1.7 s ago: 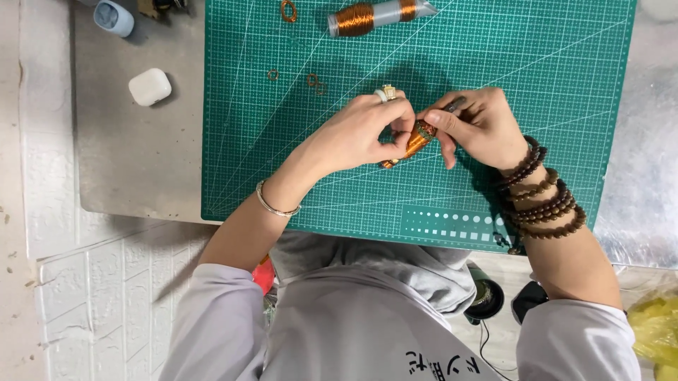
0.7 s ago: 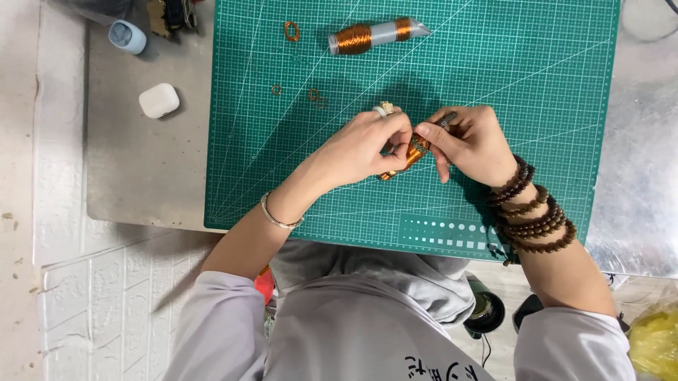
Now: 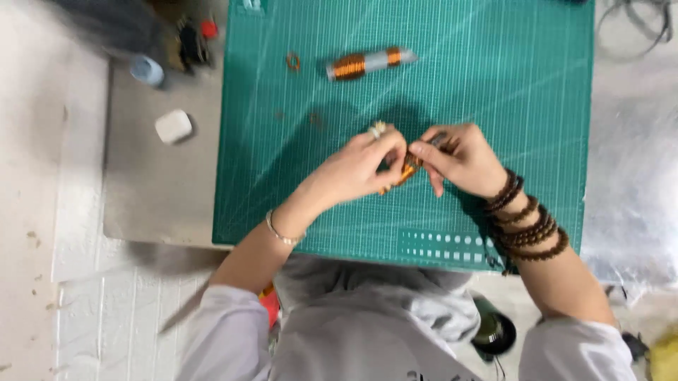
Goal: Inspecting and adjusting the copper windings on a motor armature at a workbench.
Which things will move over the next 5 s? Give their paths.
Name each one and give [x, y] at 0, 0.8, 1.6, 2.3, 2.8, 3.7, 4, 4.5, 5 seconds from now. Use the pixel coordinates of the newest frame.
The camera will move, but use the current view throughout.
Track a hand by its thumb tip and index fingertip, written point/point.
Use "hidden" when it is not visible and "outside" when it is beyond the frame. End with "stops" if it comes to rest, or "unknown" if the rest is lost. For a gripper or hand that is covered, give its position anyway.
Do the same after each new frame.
copper-wound motor armature: [411, 166] [410, 166] [402, 167] [415, 146] [408, 137] [412, 127] stops
left hand: [400, 169]/[396, 167] [397, 161]/[394, 164] [397, 159]/[393, 169] [389, 149]/[390, 150] [383, 134]/[385, 136] [356, 125]/[358, 133] [342, 114]/[340, 121] [394, 140]/[391, 134] [386, 135]/[389, 136]
right hand: [413, 146]/[416, 163] [417, 147]/[419, 166] [419, 144]/[420, 165] [441, 123]/[426, 132] [441, 126]/[424, 120] [444, 134]/[442, 128] stops

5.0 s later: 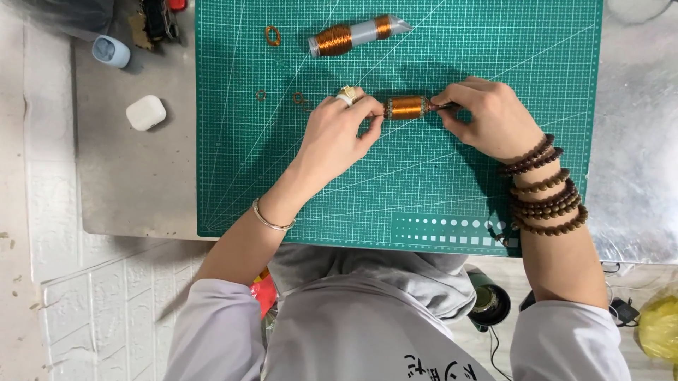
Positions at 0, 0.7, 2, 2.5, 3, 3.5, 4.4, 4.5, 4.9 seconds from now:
left hand: [377, 118]/[380, 119] [377, 113]/[380, 116] [384, 119]/[381, 123] [386, 116]/[383, 120] [388, 115]/[383, 117] [391, 112]/[386, 115] [396, 116]/[396, 111] [324, 104]/[322, 97] [296, 105]/[288, 99]
right hand: [443, 112]/[441, 108] [440, 113]/[437, 110] [423, 112]/[426, 109] [430, 105]/[428, 99] [426, 106]/[423, 102] [421, 104]/[425, 95] [437, 101]/[427, 88] [440, 103]/[429, 85] [437, 94]/[430, 78]

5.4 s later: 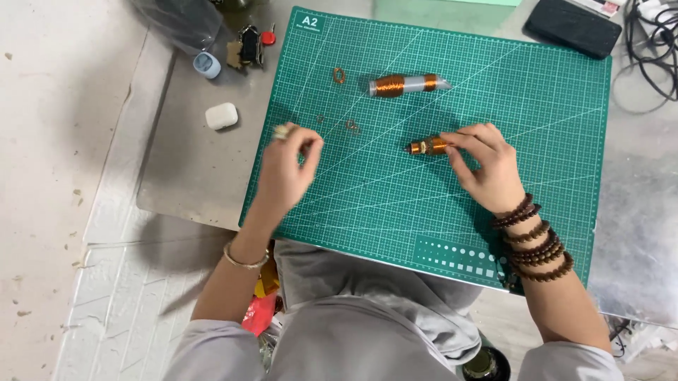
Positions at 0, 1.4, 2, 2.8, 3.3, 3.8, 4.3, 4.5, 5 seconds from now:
thin copper wire strand: hidden [435, 133] [442, 153] [439, 168] [447, 163] [436, 151] [432, 154] [447, 145] [468, 144]
left hand: [322, 142]/[322, 145] [436, 123]/[438, 124] [432, 159]/[438, 164] [430, 164]/[436, 164] [440, 173]/[448, 172] [428, 151]/[435, 145] [418, 138]/[423, 136] [423, 152]/[426, 153] [423, 173]/[430, 177]
right hand: [448, 147]/[442, 138] [439, 143]/[420, 139] [450, 149]/[442, 148] [446, 169]/[434, 173] [451, 152]/[442, 155] [442, 148]/[436, 153] [447, 164]/[441, 169] [476, 138]/[470, 145] [514, 114]/[503, 121]

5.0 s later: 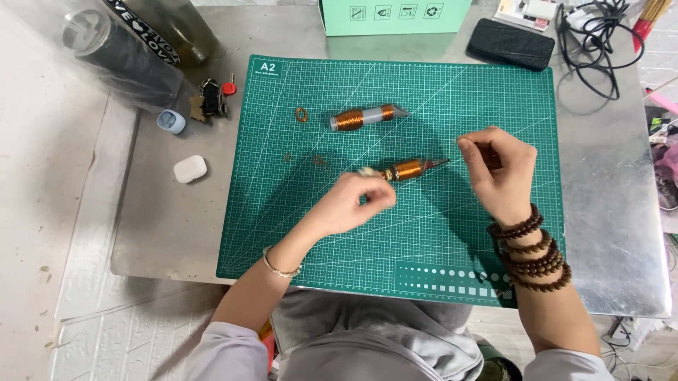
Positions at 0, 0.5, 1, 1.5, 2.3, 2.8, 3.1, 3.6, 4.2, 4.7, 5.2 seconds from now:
thin copper wire strand: [426, 169] [406, 183] [391, 181] [388, 187] [404, 191] [407, 191] [407, 192] [413, 187] [413, 186] [392, 189] [402, 188]
left hand: [389, 201]/[396, 204] [397, 195]/[402, 194] [385, 176]/[392, 172] [385, 171]/[387, 169] [397, 196]/[394, 197] [397, 202]/[398, 205] [398, 202]/[403, 204] [399, 205]/[407, 210] [396, 203]/[406, 208] [389, 184]/[397, 178] [393, 196]/[402, 200]
right hand: [463, 136]/[454, 144] [414, 171]/[410, 170] [396, 187]/[388, 191] [393, 199]/[384, 202] [412, 184]/[403, 184] [415, 181]/[408, 182] [411, 182]/[404, 184] [421, 164]/[417, 170] [423, 164]/[419, 169] [392, 197]/[384, 199] [407, 177]/[397, 178]

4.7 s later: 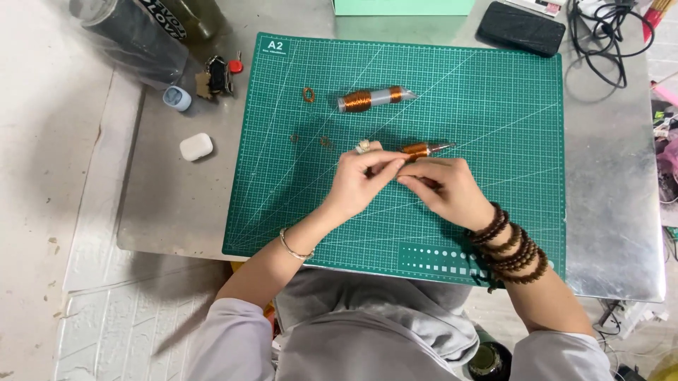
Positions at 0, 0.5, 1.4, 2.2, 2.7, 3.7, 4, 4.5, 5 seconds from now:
left hand: [399, 164]/[407, 158] [404, 176]/[412, 179] [399, 165]/[408, 156] [403, 169]/[405, 163] [400, 171]/[402, 168] [395, 164]/[408, 157] [390, 162]/[398, 160] [401, 170]/[403, 175] [403, 176]/[409, 181]
right hand: [402, 176]/[394, 178] [417, 157]/[408, 158] [404, 167]/[397, 171] [401, 166]/[395, 171] [413, 167]/[403, 169] [404, 160]/[400, 173] [406, 163]/[403, 177] [412, 157]/[407, 166] [407, 171]/[404, 178]

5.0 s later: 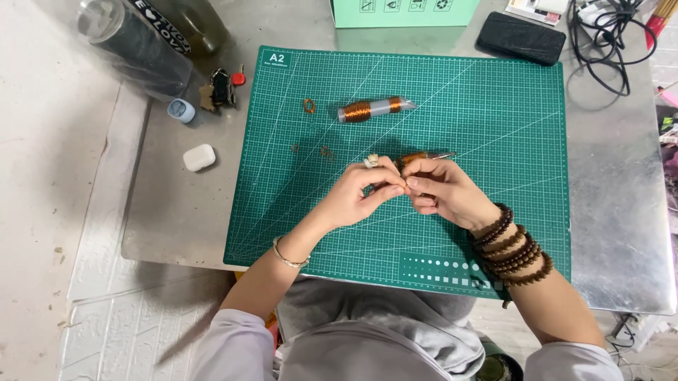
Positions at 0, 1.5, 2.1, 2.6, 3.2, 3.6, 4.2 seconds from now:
thin copper wire strand: [408, 188] [396, 176] [393, 173] [398, 185] [398, 177] [400, 171] [399, 171]
left hand: [402, 187]/[409, 191] [397, 180]/[404, 176] [392, 174]/[400, 171] [397, 185]/[404, 182] [395, 177]/[403, 177] [396, 168]/[403, 170] [397, 165]/[403, 177]
right hand: [406, 181]/[404, 188] [395, 182]/[395, 173] [396, 179]/[392, 169] [394, 193]/[394, 181] [395, 182]/[401, 176] [405, 174]/[404, 165] [401, 174]/[400, 168]

